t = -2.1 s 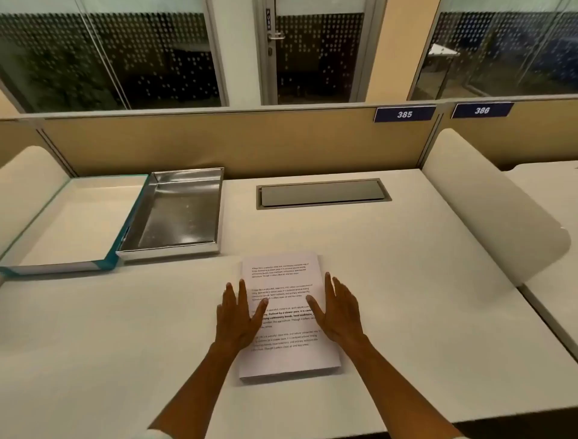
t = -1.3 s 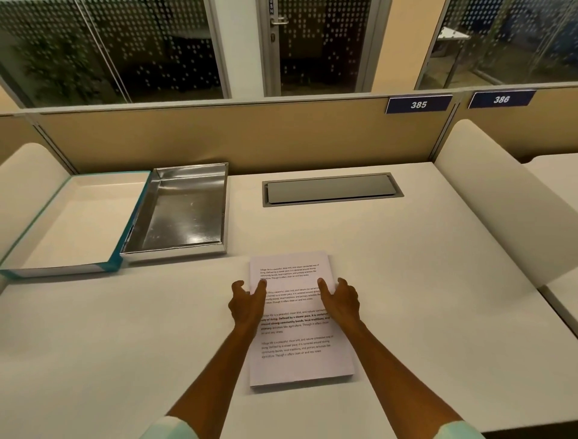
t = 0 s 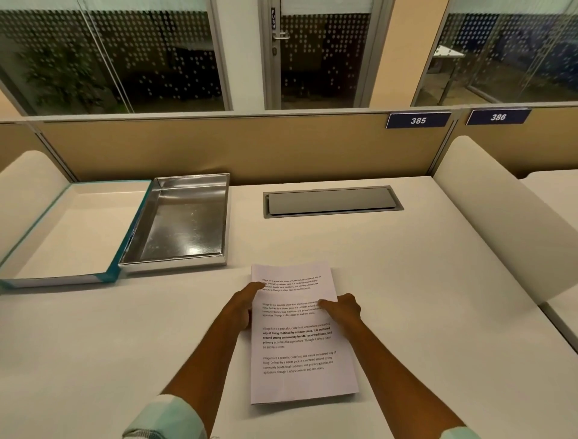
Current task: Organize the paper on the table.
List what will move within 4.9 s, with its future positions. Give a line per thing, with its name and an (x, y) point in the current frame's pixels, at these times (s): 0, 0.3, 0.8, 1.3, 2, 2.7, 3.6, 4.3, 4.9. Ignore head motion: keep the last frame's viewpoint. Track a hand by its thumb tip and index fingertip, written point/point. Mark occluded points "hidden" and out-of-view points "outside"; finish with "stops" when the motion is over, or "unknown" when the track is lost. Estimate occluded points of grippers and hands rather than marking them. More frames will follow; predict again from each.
stack of printed paper: (299, 329) (299, 329) (299, 329) (299, 323) (299, 271) (299, 281) (300, 276) stops
left hand: (268, 285)/(263, 298) (270, 293)/(264, 298) (271, 303)/(261, 299) (264, 307)/(257, 299) (261, 264)/(251, 247) (251, 226)/(259, 236) (243, 213)/(255, 227) (255, 287)/(253, 272) (256, 289)/(256, 280)
right hand: (320, 302)/(330, 304) (320, 302)/(332, 304) (320, 303)/(329, 306) (326, 299)/(330, 300) (337, 253)/(345, 245) (350, 238)/(346, 237) (353, 215)/(342, 228) (339, 279)/(341, 261) (339, 278)/(342, 266)

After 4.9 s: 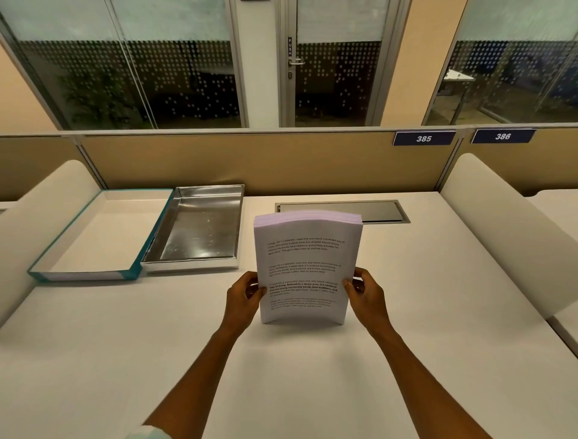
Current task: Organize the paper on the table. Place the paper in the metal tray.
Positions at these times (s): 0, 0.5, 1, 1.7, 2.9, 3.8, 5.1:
stack of printed paper: (305, 273) (304, 278) (306, 281) (305, 279) (304, 279) (292, 258) (196, 219)
left hand: (265, 288)/(266, 278) (267, 246)/(267, 242) (256, 225)/(265, 241) (267, 234)/(269, 244) (262, 294)/(263, 279) (254, 270)/(249, 261) (164, 222)/(164, 225)
right hand: (344, 280)/(347, 270) (341, 252)/(348, 239) (354, 224)/(350, 231) (358, 223)/(347, 236) (342, 287)/(345, 273) (331, 258)/(331, 249) (221, 216)/(226, 216)

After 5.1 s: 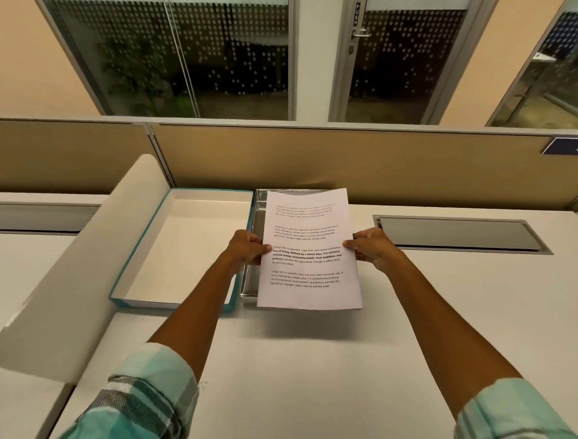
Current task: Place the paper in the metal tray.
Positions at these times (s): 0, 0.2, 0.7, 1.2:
stack of printed paper: (309, 245) (302, 237) (297, 236) (298, 238)
left hand: (273, 248)/(268, 249) (269, 235)/(263, 236) (270, 235)/(262, 234) (270, 235)/(264, 231)
right hand: (343, 243)/(345, 242) (333, 234)/(338, 234) (322, 232)/(329, 231) (323, 233)/(331, 233)

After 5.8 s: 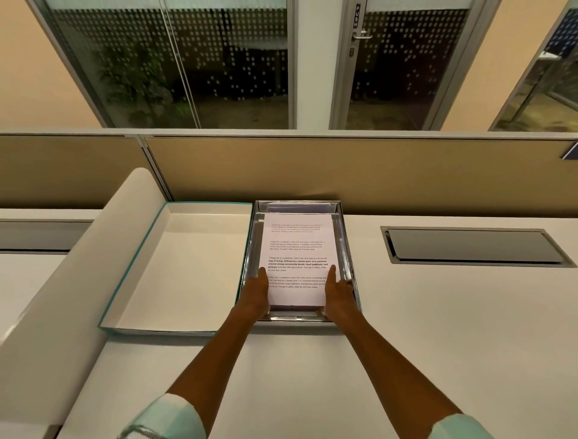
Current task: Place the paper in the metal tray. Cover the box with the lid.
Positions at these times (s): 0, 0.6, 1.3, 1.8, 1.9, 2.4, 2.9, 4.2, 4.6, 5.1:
teal box lid with white inside: (185, 265) (185, 265) (185, 265) (185, 265) (184, 270) (181, 265) (184, 241) (296, 242) (299, 252) (299, 254)
left hand: (271, 284)/(271, 273) (268, 284)/(251, 251) (168, 321)/(140, 302) (130, 330)/(104, 325) (127, 330)/(103, 329) (147, 315)/(150, 313) (168, 292)/(148, 283) (266, 284)/(251, 273) (247, 284)/(245, 283) (250, 289)/(245, 284)
right hand: (320, 271)/(335, 272) (301, 281)/(321, 244) (209, 310)/(224, 264) (164, 334)/(171, 307) (167, 331)/(172, 322) (166, 319)/(169, 323) (189, 271)/(189, 259) (342, 259)/(358, 254) (347, 278)/(358, 272) (347, 284)/(352, 280)

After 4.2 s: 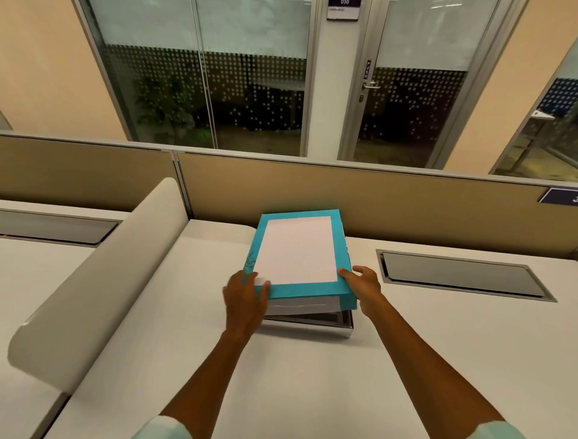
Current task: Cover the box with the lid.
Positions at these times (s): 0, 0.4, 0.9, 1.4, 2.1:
teal box lid with white inside: (299, 252) (300, 261) (300, 264) stops
left hand: (269, 284)/(256, 274) (252, 284)/(250, 284) (254, 289)/(250, 286) (260, 282)/(246, 270) (281, 266)/(276, 248)
right hand: (338, 269)/(352, 267) (341, 288)/(352, 285) (341, 293)/(346, 292) (331, 288)/(347, 274) (313, 267)/(324, 250)

